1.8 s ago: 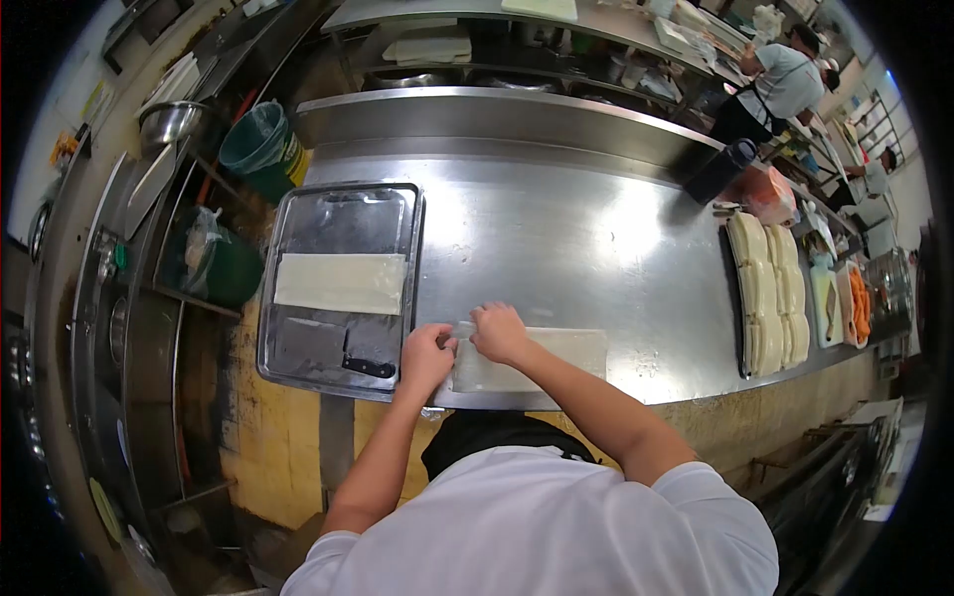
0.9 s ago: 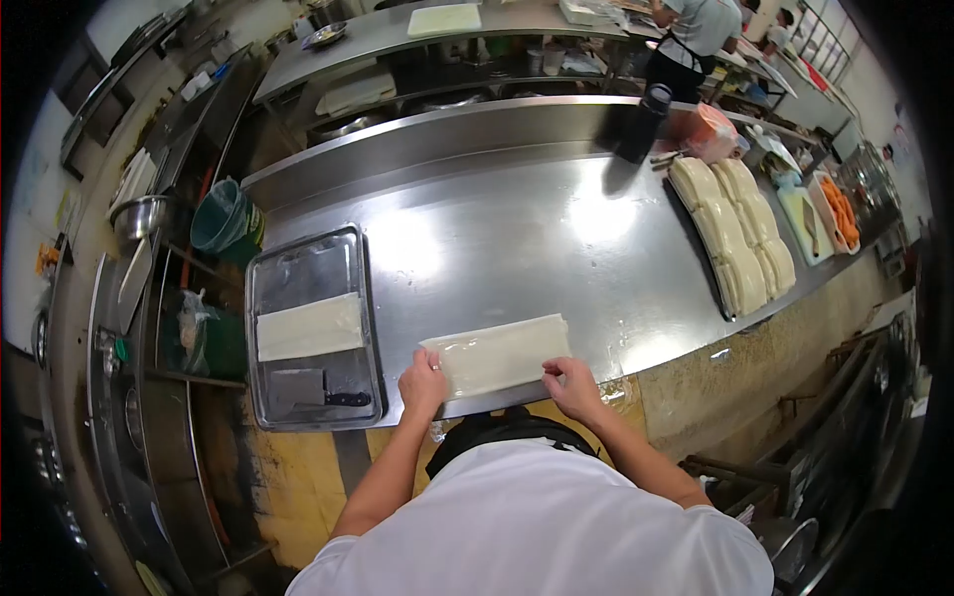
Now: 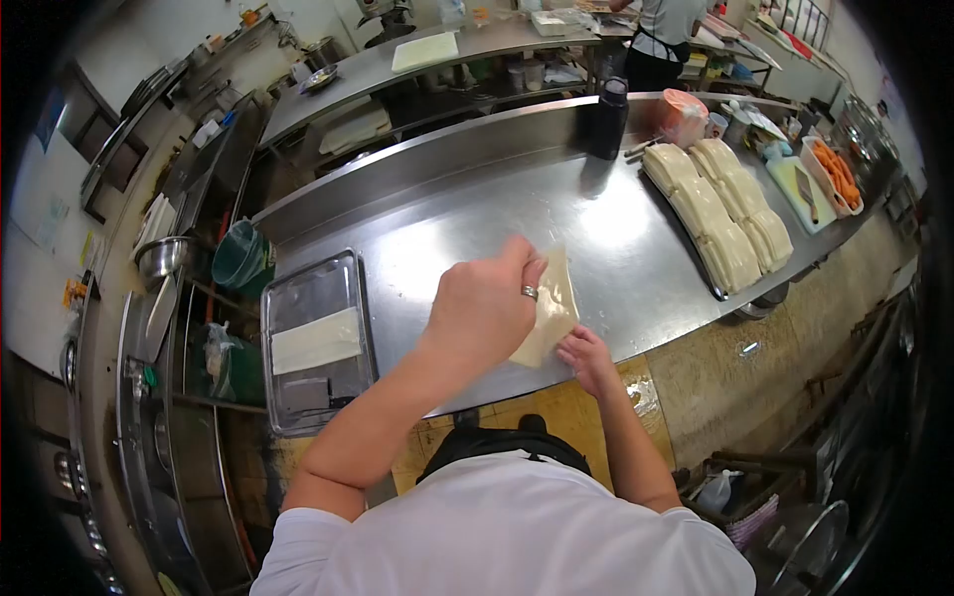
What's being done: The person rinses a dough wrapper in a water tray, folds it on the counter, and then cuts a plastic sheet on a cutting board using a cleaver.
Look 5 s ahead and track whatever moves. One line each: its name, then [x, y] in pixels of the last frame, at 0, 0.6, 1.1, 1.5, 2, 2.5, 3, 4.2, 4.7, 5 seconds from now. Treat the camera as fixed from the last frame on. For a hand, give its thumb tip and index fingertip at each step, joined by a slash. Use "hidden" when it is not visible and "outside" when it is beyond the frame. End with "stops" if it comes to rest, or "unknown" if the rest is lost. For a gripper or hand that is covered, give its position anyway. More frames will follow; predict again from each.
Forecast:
folded pale dough sheet: [550, 310] [352, 366] [313, 341] [314, 340] [314, 340] [313, 340] [317, 343] stops
left hand: [534, 265]/[523, 265] [285, 354]/[286, 356] [259, 339]/[260, 341] [258, 335]/[261, 336] [259, 334]/[261, 334] [258, 334]/[261, 335] [270, 356]/[263, 352] [379, 410]/[384, 390] [544, 499]/[561, 484] [599, 539]/[615, 531]
right hand: [571, 338]/[565, 325] [386, 351]/[382, 344] [332, 325]/[332, 317] [331, 319]/[331, 314] [331, 320]/[331, 315] [330, 322]/[330, 317] [335, 329]/[344, 316] [391, 416]/[399, 395] [548, 501]/[559, 485] [603, 545]/[609, 534]

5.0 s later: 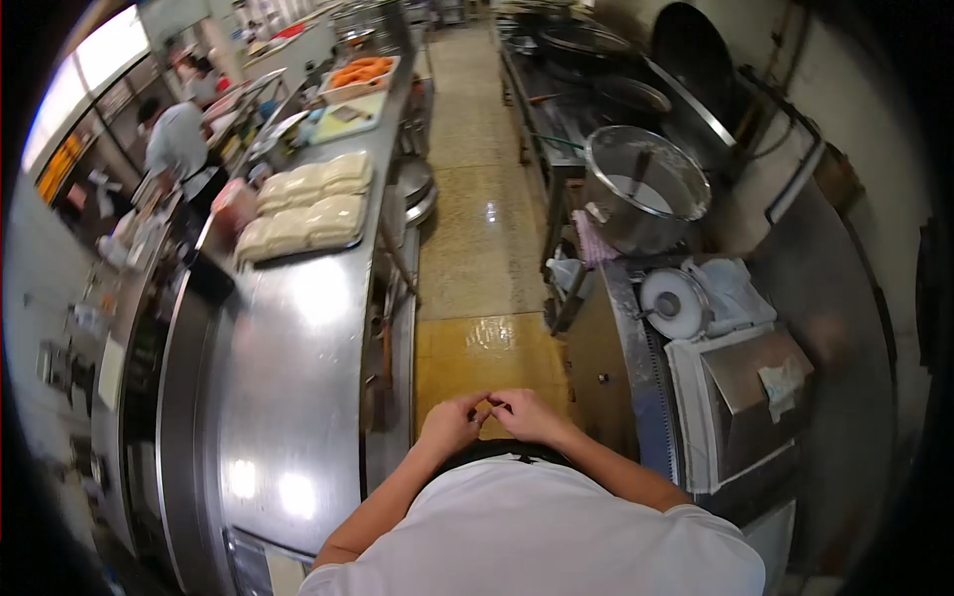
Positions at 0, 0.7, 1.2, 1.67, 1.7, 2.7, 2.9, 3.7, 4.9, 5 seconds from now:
white plastic bag: [729, 294] [729, 294] [729, 294] [729, 294] [729, 294] [761, 214] [761, 195] [514, 201] [397, 109] [388, 107]
left hand: [487, 414]/[487, 396] [496, 292]/[502, 284] [518, 265]/[519, 257] [584, 297]/[592, 281] [587, 299]/[596, 284] [611, 298]/[607, 287] [626, 282]/[622, 273] [465, 217]/[475, 221] [360, 112]/[363, 113] [352, 114]/[351, 115]
right hand: [494, 410]/[489, 402] [500, 288]/[499, 287] [521, 259]/[528, 270] [650, 306]/[656, 306] [662, 309]/[667, 309] [777, 249]/[770, 240] [776, 259]/[775, 248] [452, 235]/[452, 231] [430, 106]/[429, 109] [422, 99]/[421, 102]

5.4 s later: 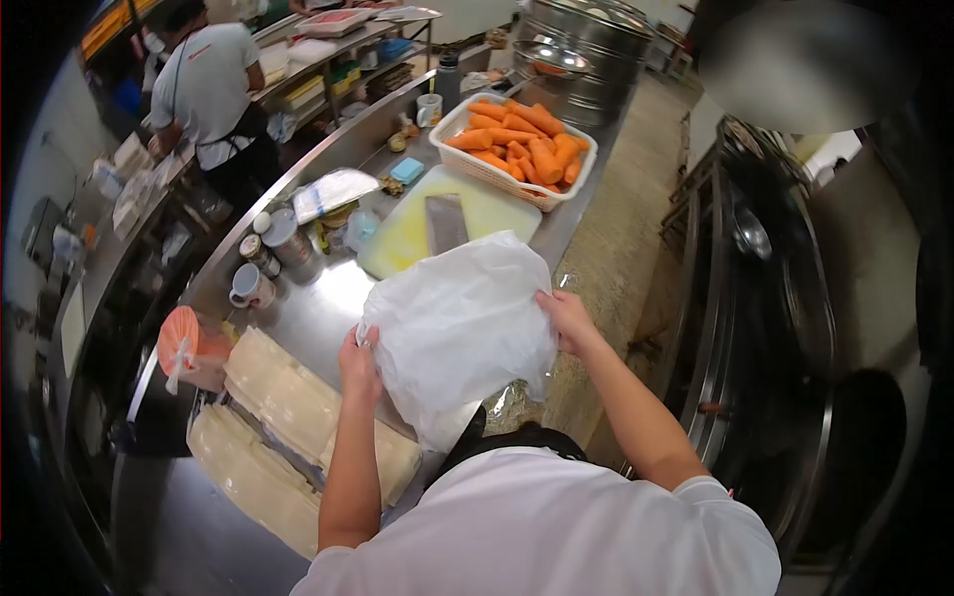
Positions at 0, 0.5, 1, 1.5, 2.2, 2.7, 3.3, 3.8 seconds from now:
white plastic bag: [459, 328] [425, 288] [406, 301] [399, 302] [415, 278] [429, 271] [434, 279] hidden
wooden-handled cleaver: [446, 223] [446, 223] [445, 230] [446, 232] [554, 229] [557, 299] [534, 304] [535, 279]
left hand: [375, 327]/[374, 320] [390, 283]/[370, 270] [443, 293]/[421, 281] [468, 306]/[444, 285] [451, 248]/[445, 249] [483, 233]/[477, 234] [475, 280]/[456, 255] unknown
right hand: [536, 295]/[529, 298] [468, 234]/[464, 247] [482, 263]/[490, 267] [459, 271]/[475, 271] [585, 264]/[593, 274] [612, 324]/[619, 323] [552, 339]/[556, 336] [550, 307]/[553, 309]

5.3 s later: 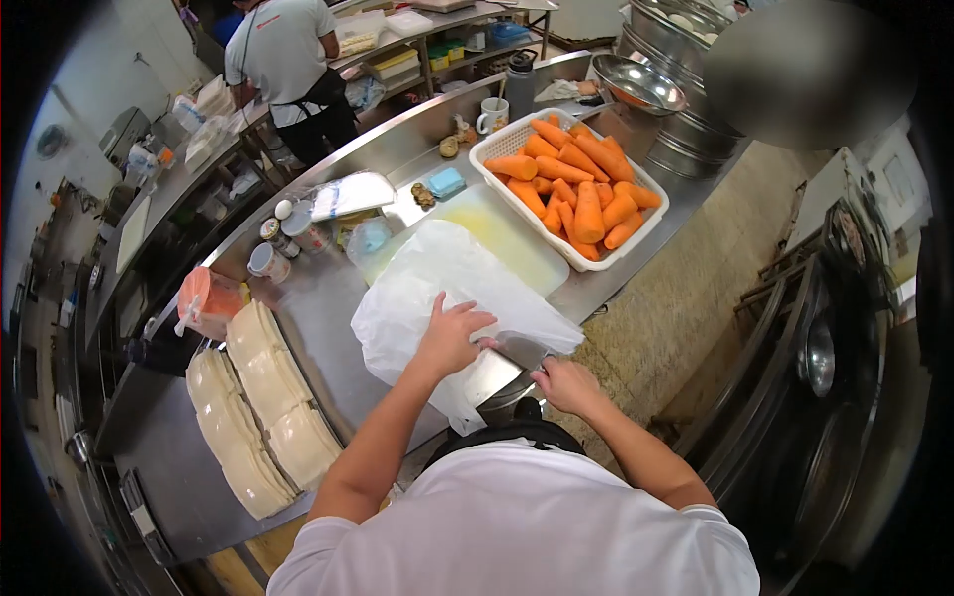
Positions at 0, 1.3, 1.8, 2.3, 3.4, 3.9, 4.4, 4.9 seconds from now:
white plastic bag: [447, 302] [421, 302] [430, 304] [433, 305] [424, 305] [428, 305] [435, 311] [452, 314]
wooden-handled cleaver: [520, 352] [500, 354] [506, 355] [569, 329] [522, 325] [524, 305] [568, 309] [567, 344]
left hand: [489, 334]/[493, 324] [451, 342]/[429, 310] [473, 364]/[448, 321] [463, 373]/[445, 325] [464, 342]/[452, 319] [462, 345]/[430, 312] [442, 359]/[421, 318] [476, 351]/[469, 334]
right hand: [535, 376]/[549, 374] [510, 373]/[525, 373] [523, 365]/[535, 362] [587, 383]/[595, 381] [536, 355]/[548, 354] [529, 336]/[540, 333] [592, 362]/[599, 361] [580, 387]/[589, 386]

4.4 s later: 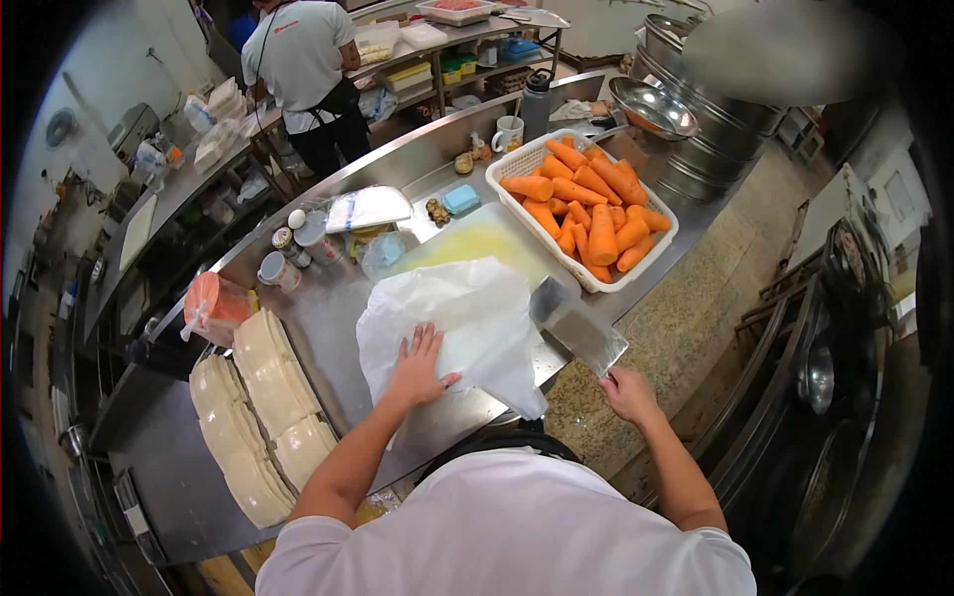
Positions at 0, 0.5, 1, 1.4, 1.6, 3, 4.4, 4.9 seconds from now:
wooden-handled cleaver: [581, 329] [578, 364] [553, 361] [551, 368] [551, 367] [561, 378] [600, 373] [580, 379]
left hand: [456, 376]/[436, 335] [490, 369]/[483, 352] [463, 339]/[452, 340] [485, 348]/[457, 311] [489, 362]/[455, 313] [466, 304]/[464, 304] [489, 348]/[467, 301] [489, 374]/[487, 358]
right hand: [603, 382]/[610, 380] [590, 406]/[599, 405] [573, 402]/[583, 401] [565, 408]/[574, 407] [561, 406]/[571, 407] [584, 436]/[592, 437] [613, 425]/[619, 425] [584, 433]/[590, 434]

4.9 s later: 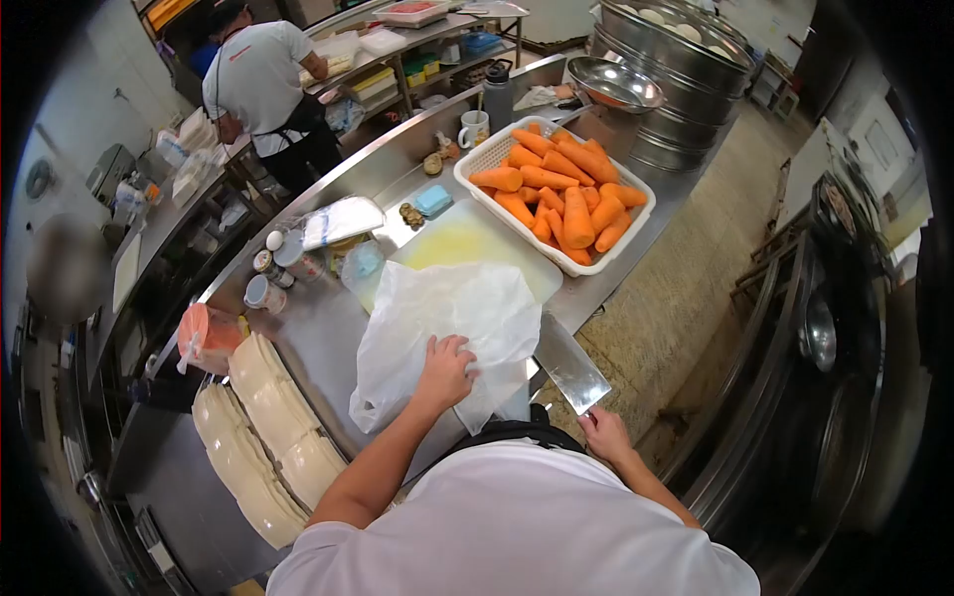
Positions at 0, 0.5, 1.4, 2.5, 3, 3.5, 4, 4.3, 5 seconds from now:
white plastic bag: [444, 331] [434, 330] [449, 330] [455, 326] [468, 275] [449, 285] [477, 319] [476, 319] [439, 292]
wooden-handled cleaver: [571, 365] [560, 365] [559, 382] [548, 375] [517, 358] [491, 355] [495, 393] [480, 408] [492, 360]
left hand: [477, 370]/[473, 355] [459, 334]/[455, 332] [428, 326]/[420, 312] [461, 347]/[452, 345] [407, 246]/[408, 248] [365, 286]/[370, 279] [440, 314]/[447, 288] [467, 275]/[457, 244] [396, 242]/[378, 226]
right hand: [581, 419]/[588, 419] [581, 419]/[588, 418] [564, 416]/[573, 413] [562, 420]/[571, 420] [553, 410]/[561, 419] [528, 394]/[537, 406] [513, 405]/[518, 421] [504, 416]/[510, 429] [527, 366]/[536, 379]

